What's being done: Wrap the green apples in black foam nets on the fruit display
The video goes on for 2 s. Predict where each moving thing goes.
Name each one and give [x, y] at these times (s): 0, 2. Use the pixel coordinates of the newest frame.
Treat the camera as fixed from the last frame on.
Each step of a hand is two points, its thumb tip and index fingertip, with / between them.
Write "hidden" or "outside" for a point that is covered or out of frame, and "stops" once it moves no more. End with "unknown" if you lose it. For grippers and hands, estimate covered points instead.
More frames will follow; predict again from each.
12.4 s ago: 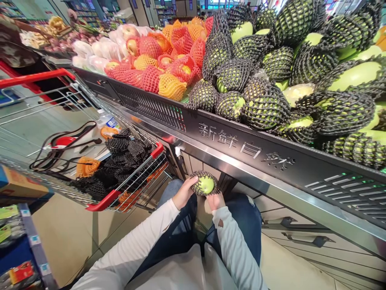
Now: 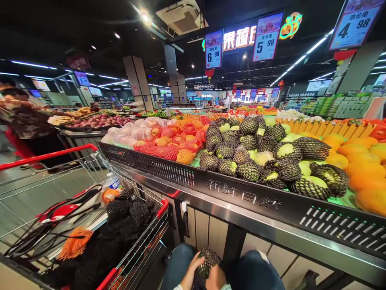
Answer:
green apple: [207, 265] [220, 246]
black foam net: [207, 265] [218, 247]
right hand: [206, 272]/[203, 269] [217, 247]/[225, 235]

